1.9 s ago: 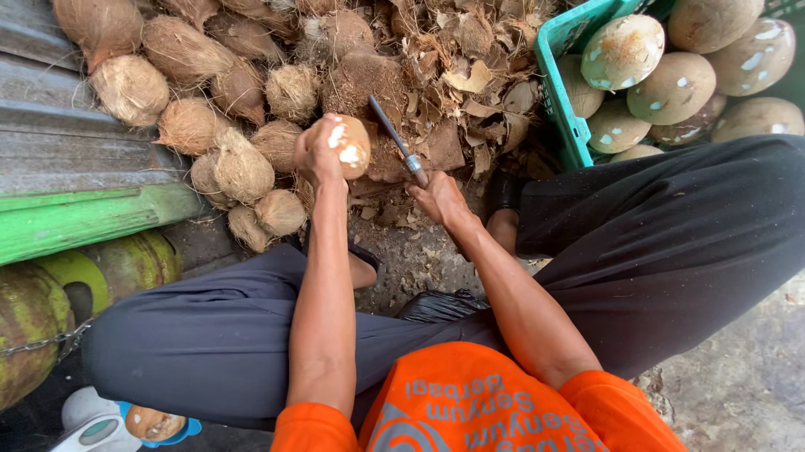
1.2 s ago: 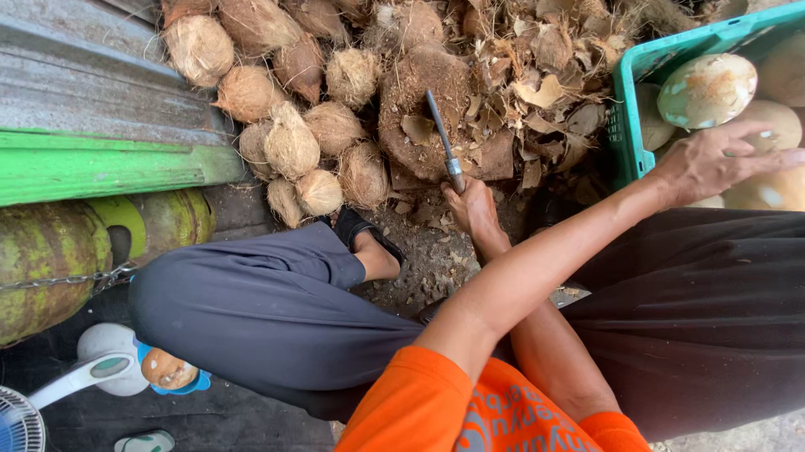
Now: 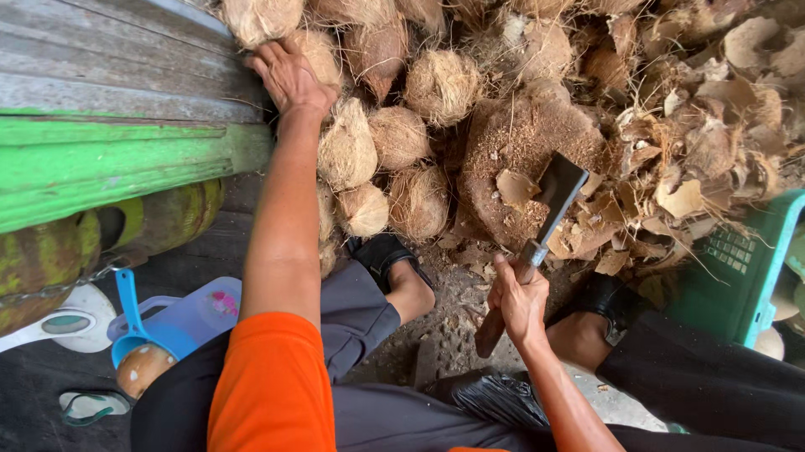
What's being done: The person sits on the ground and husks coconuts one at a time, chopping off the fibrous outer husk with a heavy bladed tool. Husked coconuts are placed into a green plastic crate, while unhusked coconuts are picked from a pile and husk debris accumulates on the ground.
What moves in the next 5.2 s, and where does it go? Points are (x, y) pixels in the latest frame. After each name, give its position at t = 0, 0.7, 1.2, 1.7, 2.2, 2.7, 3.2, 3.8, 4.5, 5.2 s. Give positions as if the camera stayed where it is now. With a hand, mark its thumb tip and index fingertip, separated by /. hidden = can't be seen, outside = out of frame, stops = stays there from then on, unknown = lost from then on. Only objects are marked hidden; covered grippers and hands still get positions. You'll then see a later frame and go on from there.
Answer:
cleaver with wooden handle: (533, 254) (522, 258) (532, 237) (603, 249) (732, 294) (685, 275) (765, 282) (563, 233) (588, 230) (674, 253)
tan fibrous coconut: (308, 60) (312, 68) (413, 58) (558, 207) (546, 199) (552, 215) (562, 226) (532, 220) (523, 192) (541, 189)
left hand: (335, 83)/(273, 39) (333, 94)/(272, 38) (445, 57)/(356, 22) (563, 195)/(530, 134) (546, 175)/(512, 122) (532, 162)/(519, 148) (536, 171)/(527, 145) (516, 178)/(508, 143) (542, 185)/(499, 116) (510, 136)/(499, 120)
right hand: (499, 258)/(498, 274) (486, 259)/(485, 277) (512, 261)/(517, 264) (568, 266)/(573, 268) (681, 309)/(683, 280) (636, 287)/(634, 319) (672, 287)/(648, 313) (538, 254)/(541, 249) (559, 250)/(564, 255) (621, 264)/(620, 286)

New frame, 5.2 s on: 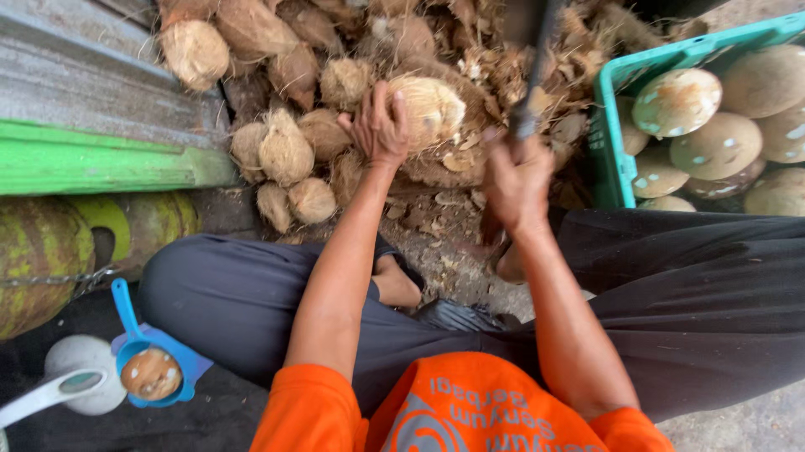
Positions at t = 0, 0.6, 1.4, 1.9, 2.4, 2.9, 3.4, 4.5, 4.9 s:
cleaver with wooden handle: (523, 122) (521, 137) (556, 114) (465, 172) (505, 115) (478, 134) stops
tan fibrous coconut: (421, 113) (424, 119) (424, 127) (409, 124) (414, 140) (421, 146) (425, 136) (412, 137) (408, 142)
tuft of coconut husk fiber: hidden hidden hidden hidden (458, 143) (453, 150) (462, 166) (436, 187) (478, 211)
left hand: (398, 92)/(392, 87) (413, 103)/(403, 86) (408, 118)/(397, 93) (424, 125)/(393, 86) (407, 120)/(399, 103) (427, 143)/(398, 108) (455, 136)/(400, 109) (429, 112)/(399, 105) (414, 101)/(392, 118)
right hand: (492, 145)/(499, 163) (479, 145)/(476, 165) (485, 137)/(487, 159) (452, 189)/(452, 194) (498, 141)/(508, 149) (444, 152)/(467, 141) (435, 183)/(453, 170) (430, 192)/(433, 184) (480, 229)/(489, 220)

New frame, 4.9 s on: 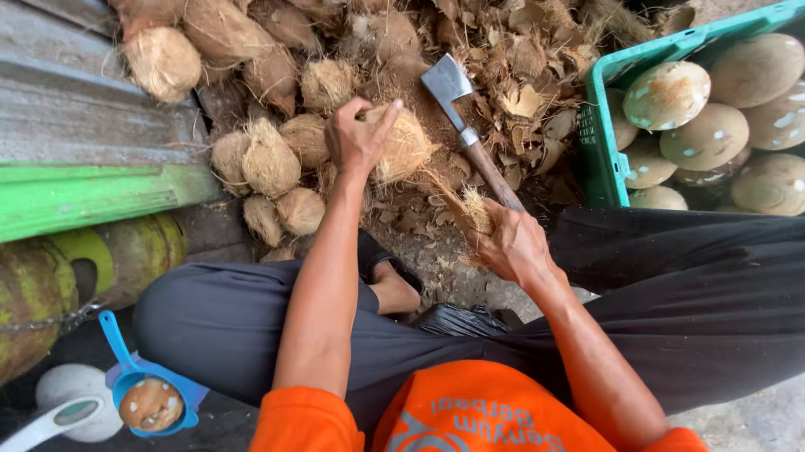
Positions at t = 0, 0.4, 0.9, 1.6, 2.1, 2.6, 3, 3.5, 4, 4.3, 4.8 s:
cleaver with wooden handle: (468, 137) (468, 137) (468, 137) (507, 94) (461, 154) (482, 149) (464, 166) (488, 155) (492, 151) (468, 158) (466, 161)
tan fibrous coconut: (394, 143) (389, 133) (377, 128) (402, 126) (405, 126) (403, 126) (398, 132) (397, 130) (398, 132) (394, 131) (391, 132)
left hand: (397, 101)/(376, 119) (422, 131)/(377, 96) (393, 102)/(357, 94) (377, 86)/(385, 102) (376, 81)/(382, 98) (371, 88)/(379, 103) (375, 91)/(379, 100) (376, 97)/(379, 109) (371, 100)/(379, 116) stops
right hand: (473, 230)/(481, 220) (481, 237)/(488, 211) (639, 39)/(675, 15) (494, 153)/(504, 144) (454, 188)/(467, 195) (468, 175)/(480, 181) (452, 188)/(468, 203) (466, 182)/(479, 199) (461, 176)/(465, 188) (447, 184)/(456, 197) (448, 182)/(451, 192)

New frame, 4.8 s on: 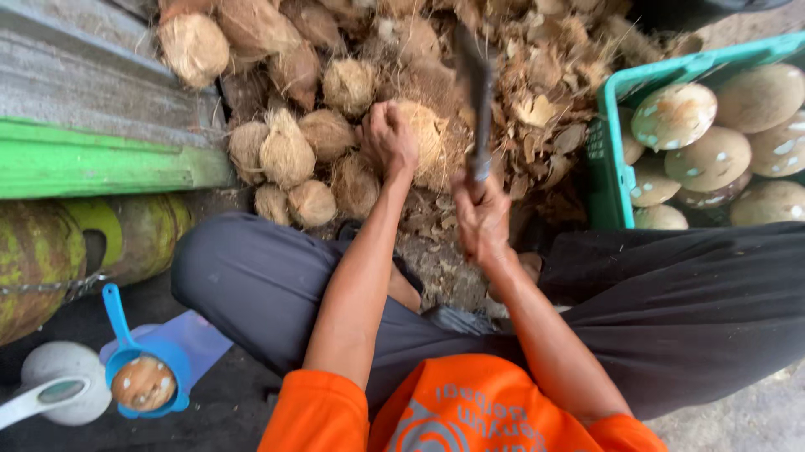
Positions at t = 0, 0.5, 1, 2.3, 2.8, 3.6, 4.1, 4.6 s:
cleaver with wooden handle: (478, 168) (489, 168) (468, 177) (458, 174) (455, 176) (449, 170) (471, 163) (456, 163)
tan fibrous coconut: (406, 137) (408, 136) (405, 139) (390, 140) (395, 139) (396, 135) (398, 132) (400, 138)
left hand: (391, 107)/(395, 119) (394, 108)/(392, 116) (391, 113)/(391, 124) (379, 104)/(379, 111) (383, 97)/(389, 117) (383, 91)/(389, 117) (382, 91)/(386, 116) (383, 100)/(386, 124)
right hand: (459, 187)/(461, 197) (463, 184)/(466, 202) (450, 187)/(455, 201) (447, 194)/(455, 210) (447, 192)/(458, 210) (438, 190)/(450, 208) (447, 183)/(449, 198) (443, 180)/(453, 197)

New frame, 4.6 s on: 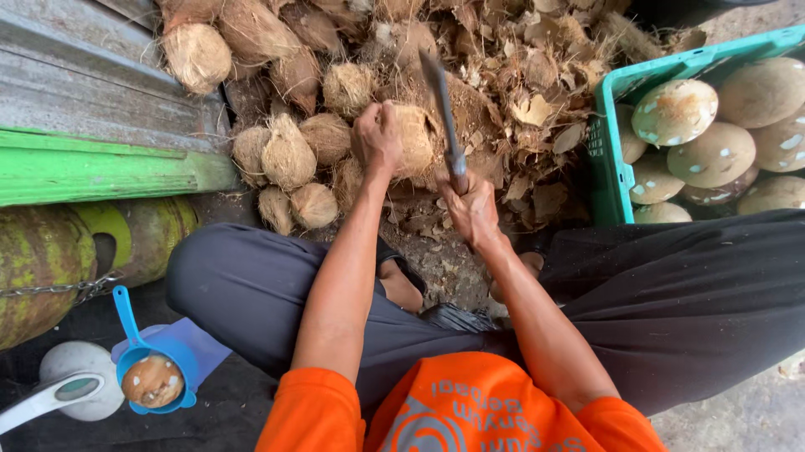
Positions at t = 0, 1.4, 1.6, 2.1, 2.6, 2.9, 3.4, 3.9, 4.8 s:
cleaver with wooden handle: (457, 163) (456, 171) (480, 155) (459, 168) (463, 170) (479, 157) (496, 155) (451, 169) (465, 166)
left hand: (383, 101)/(386, 125) (385, 100)/(389, 120) (383, 102)/(386, 119) (391, 111)/(390, 126) (406, 111)/(398, 106) (380, 104)/(389, 118) (381, 105)/(385, 119) (387, 102)/(396, 119) (382, 96)/(394, 110)
right hand: (444, 181)/(453, 197) (447, 178)/(456, 195) (455, 177)/(464, 197) (445, 183)/(453, 199) (447, 196)/(461, 215) (459, 182)/(469, 203) (458, 173)/(467, 201) (442, 184)/(449, 197) (452, 183)/(457, 186)

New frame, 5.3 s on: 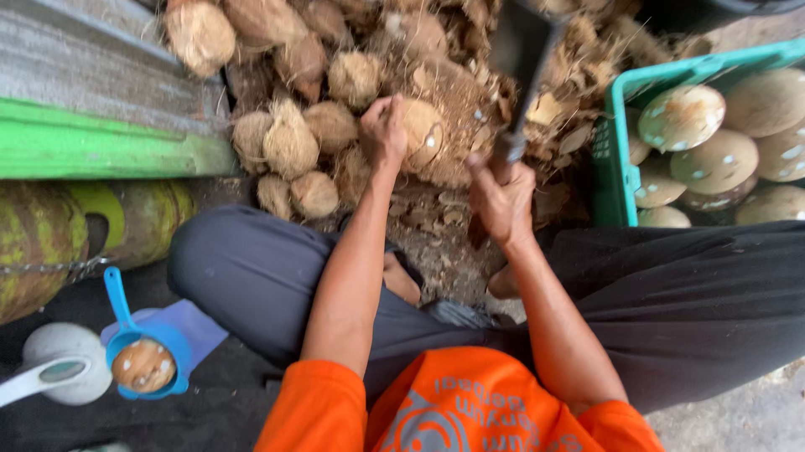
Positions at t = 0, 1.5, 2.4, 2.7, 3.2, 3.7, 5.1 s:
cleaver with wooden handle: (508, 148) (468, 166) (461, 159) (457, 160) (459, 165) (488, 160) (496, 144)
left hand: (391, 94)/(399, 106) (396, 96)/(399, 106) (391, 104)/(397, 115) (396, 99)/(396, 113) (411, 99)/(402, 99) (417, 106)/(407, 103) (398, 98)/(400, 107)
right hand: (470, 170)/(474, 195) (455, 177)/(462, 192) (448, 174)/(461, 192) (450, 182)/(461, 198) (445, 181)/(459, 191) (463, 172)/(472, 191) (470, 165)/(480, 188)

